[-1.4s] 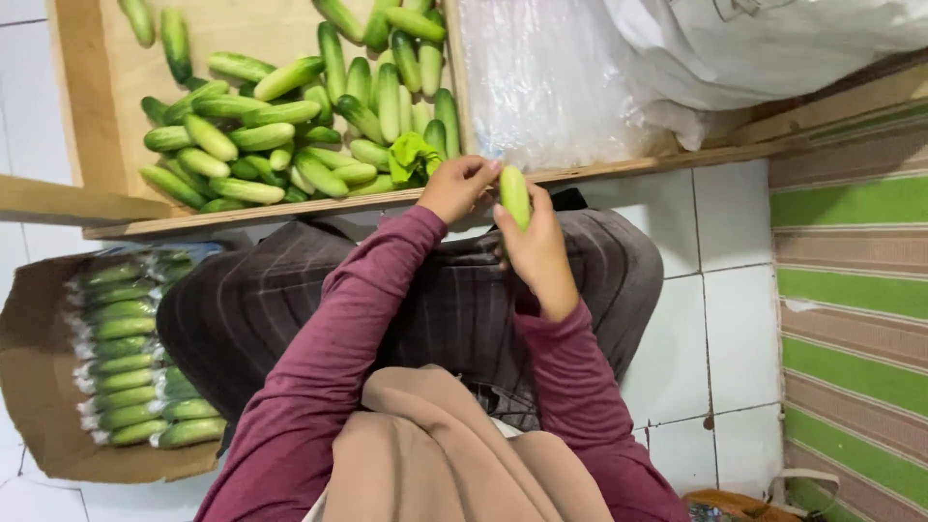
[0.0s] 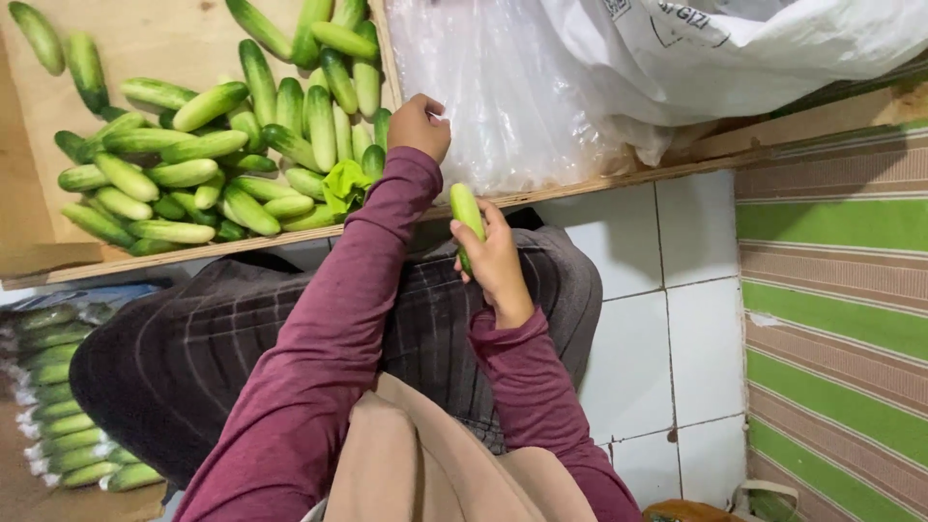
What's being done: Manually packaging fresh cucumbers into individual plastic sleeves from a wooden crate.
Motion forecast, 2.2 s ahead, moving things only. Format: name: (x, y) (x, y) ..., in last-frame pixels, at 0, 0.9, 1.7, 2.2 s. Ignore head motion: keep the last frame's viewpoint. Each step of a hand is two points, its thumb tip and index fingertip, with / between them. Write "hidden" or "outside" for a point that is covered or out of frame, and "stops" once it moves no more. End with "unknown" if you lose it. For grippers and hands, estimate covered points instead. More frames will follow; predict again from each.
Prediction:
pale green cucumber: (467, 218) (378, 192) (346, 238) (338, 292)
clear plastic sleeve: hidden (325, 182) (310, 238) (326, 257)
left hand: (444, 122)/(442, 117) (353, 241)/(292, 218) (315, 237)/(279, 221) (329, 250)/(295, 236)
right hand: (455, 220)/(463, 202) (338, 216)/(361, 167) (347, 276)/(381, 216) (330, 309)/(351, 270)

